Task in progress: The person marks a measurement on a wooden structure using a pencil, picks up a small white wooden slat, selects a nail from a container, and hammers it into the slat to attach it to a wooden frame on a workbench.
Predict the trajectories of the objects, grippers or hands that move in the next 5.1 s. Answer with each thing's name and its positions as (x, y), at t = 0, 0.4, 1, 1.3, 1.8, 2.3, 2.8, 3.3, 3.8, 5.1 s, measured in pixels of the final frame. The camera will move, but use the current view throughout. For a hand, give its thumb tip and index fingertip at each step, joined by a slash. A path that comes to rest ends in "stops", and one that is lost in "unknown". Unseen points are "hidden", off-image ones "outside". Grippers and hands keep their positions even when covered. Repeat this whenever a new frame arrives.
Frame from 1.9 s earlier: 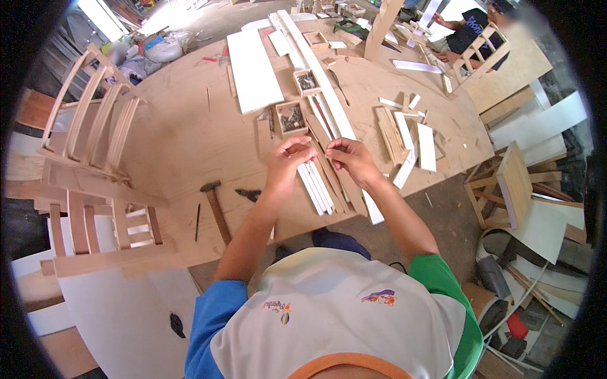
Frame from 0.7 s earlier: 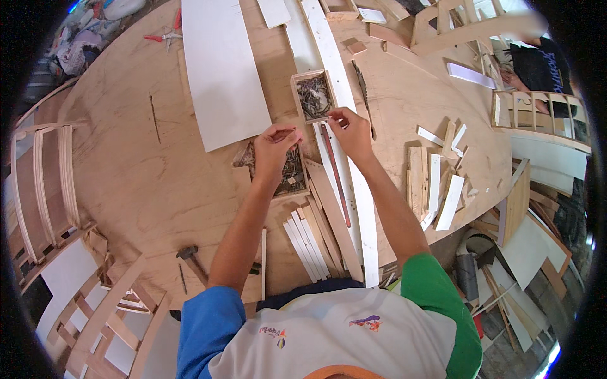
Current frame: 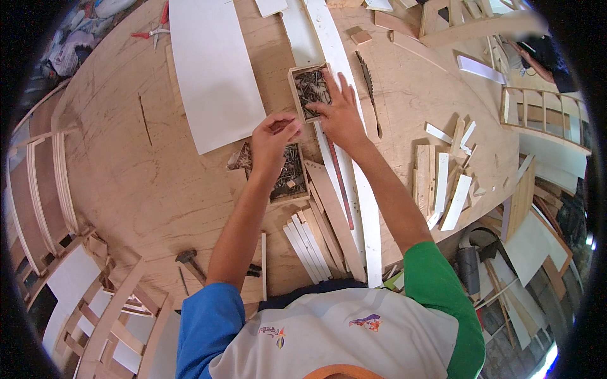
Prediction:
small metal nail: hidden hidden hidden hidden hidden hidden hidden hidden (312, 83) (343, 305)
left hand: (297, 122)/(294, 118) (294, 124)/(290, 121) (293, 129)/(290, 127) (292, 129)/(289, 128) (292, 123)/(291, 121) (295, 125)/(293, 120) (295, 125)/(292, 120) (294, 125)/(291, 120) (293, 124)/(290, 120) (331, 309)/(328, 295)
right hand: (323, 113)/(312, 104) (327, 103)/(321, 96) (320, 103)/(314, 96) (317, 104)/(310, 95) (317, 99)/(313, 87) (322, 98)/(316, 90) (316, 89)/(312, 85) (308, 85)/(316, 84) (314, 83)/(318, 81) (359, 310)/(349, 295)

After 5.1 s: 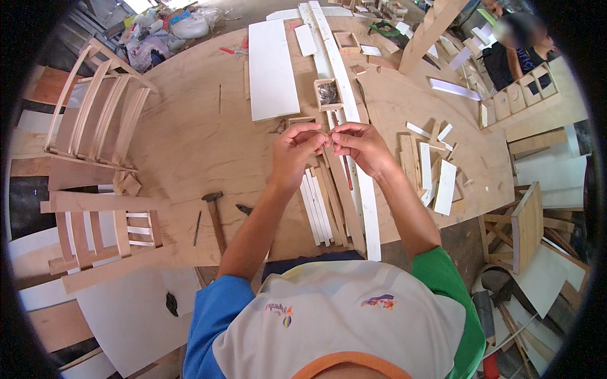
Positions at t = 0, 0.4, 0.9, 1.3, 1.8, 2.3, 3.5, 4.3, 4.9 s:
small metal nail: (328, 138) (303, 178) (285, 251) (272, 272) (293, 289) (280, 268) (289, 233) (296, 226) (241, 237)
left hand: (320, 137)/(319, 127) (298, 182)/(297, 160) (263, 225)/(266, 214) (238, 257)/(238, 246) (260, 277)/(261, 270) (245, 248)/(247, 245) (261, 233)/(261, 227) (252, 234)/(252, 226) (242, 241)/(243, 237)
right hand: (337, 134)/(332, 131) (309, 174)/(306, 167) (284, 247)/(286, 238) (272, 272)/(273, 264) (295, 289)/(293, 282) (283, 266)/(283, 261) (289, 232)/(289, 231) (296, 227)/(297, 225) (240, 237)/(240, 236)

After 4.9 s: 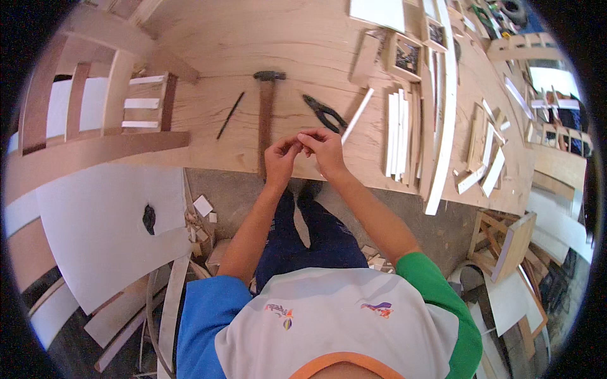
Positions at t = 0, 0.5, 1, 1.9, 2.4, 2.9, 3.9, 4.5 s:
hammer with wooden handle: (266, 121) (266, 121) (283, 127) (359, 127) (353, 129) (338, 139) (355, 125) (362, 128)
black pliers: (324, 113) (324, 113) (324, 113) (315, 108) (305, 107) (290, 112) stops
thin white wooden slat: (349, 128) (349, 128) (349, 128) (349, 128) (338, 143) (327, 156) (336, 142) (338, 142)
small metal nail: (299, 138) (259, 158) hidden hidden hidden hidden (333, 104) (334, 102)
left hand: (298, 144)/(300, 139) (256, 156)/(258, 154) (257, 149)/(253, 141) (335, 130)/(342, 119) (306, 133)/(316, 125) (290, 127)/(297, 118) (331, 103)/(331, 96) (332, 103)/(331, 95)
right hand: (301, 137)/(299, 136) (263, 136)/(268, 130) (274, 124)/(282, 120) (344, 123)/(357, 126) (342, 128)/(352, 127) (327, 141)/(338, 141) (346, 125)/(347, 124) (352, 128)/(351, 126)

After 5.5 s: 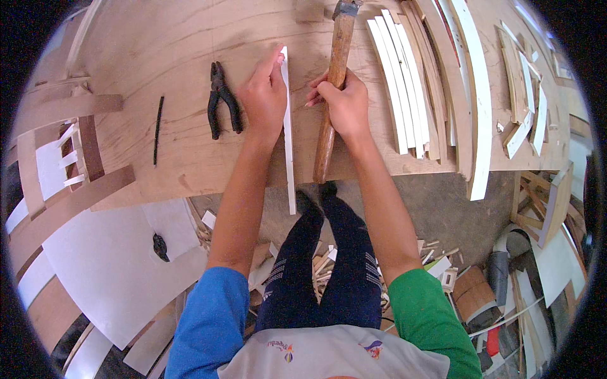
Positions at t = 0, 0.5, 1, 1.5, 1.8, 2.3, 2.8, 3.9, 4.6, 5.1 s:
hammer with wooden handle: (335, 87) (336, 86) (334, 86) (335, 85) (335, 83) (360, 105) (347, 102) (352, 102) (374, 108) (363, 112)
right hand: (322, 85)/(319, 83) (321, 91)/(319, 88) (320, 90)/(317, 87) (321, 91)/(318, 89) (320, 91)/(318, 85) (353, 123)/(341, 99) (341, 120)/(342, 109) (352, 125)/(336, 99) (370, 129)/(357, 105) (362, 133)/(342, 106)

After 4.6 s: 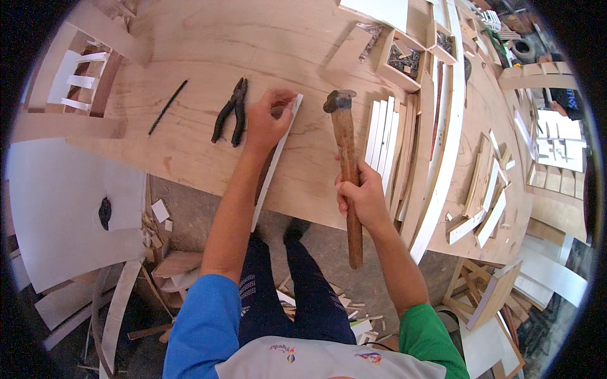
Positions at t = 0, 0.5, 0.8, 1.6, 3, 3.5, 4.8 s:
hammer with wooden handle: (349, 171) (340, 171) (337, 165) (337, 161) (342, 159) (343, 168) (329, 167)
left hand: (290, 105)/(289, 88) (300, 107)/(297, 100) (300, 108)/(297, 102) (301, 107)/(299, 101) (299, 106)/(297, 99) (302, 109)/(298, 99) (305, 109)/(305, 103)
right hand: (340, 186)/(337, 163) (333, 186)/(326, 160) (329, 179)/(322, 153) (328, 177)/(321, 151) (331, 175)/(326, 151) (331, 174)/(343, 141) (323, 170)/(341, 134)

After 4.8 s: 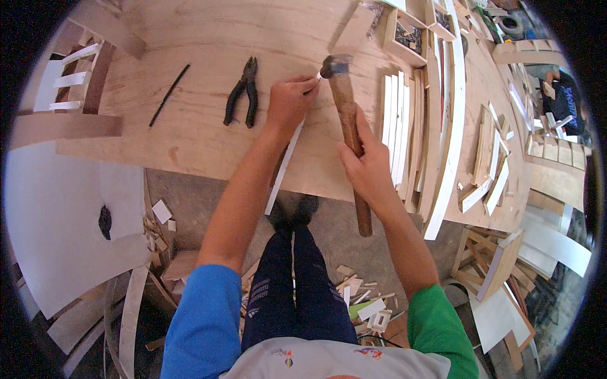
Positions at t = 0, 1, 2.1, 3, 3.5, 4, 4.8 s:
hammer with wooden handle: (352, 140) (363, 135) (357, 143) (357, 140) (357, 142) (355, 146) (340, 147)
thin white wooden slat: (290, 147) (291, 144) (290, 145) (290, 145) (289, 145) (283, 143) (265, 124)
left hand: (318, 85)/(317, 80) (318, 84)/(317, 77) (321, 86)/(317, 81) (320, 86)/(318, 81) (327, 93)/(320, 79) (321, 99)/(309, 69) (323, 123)/(329, 97)
right hand: (347, 144)/(361, 107) (348, 145)/(370, 109) (345, 149)/(361, 113) (349, 144)/(363, 107) (347, 144)/(361, 110) (346, 138)/(354, 130) (344, 117)/(342, 108)

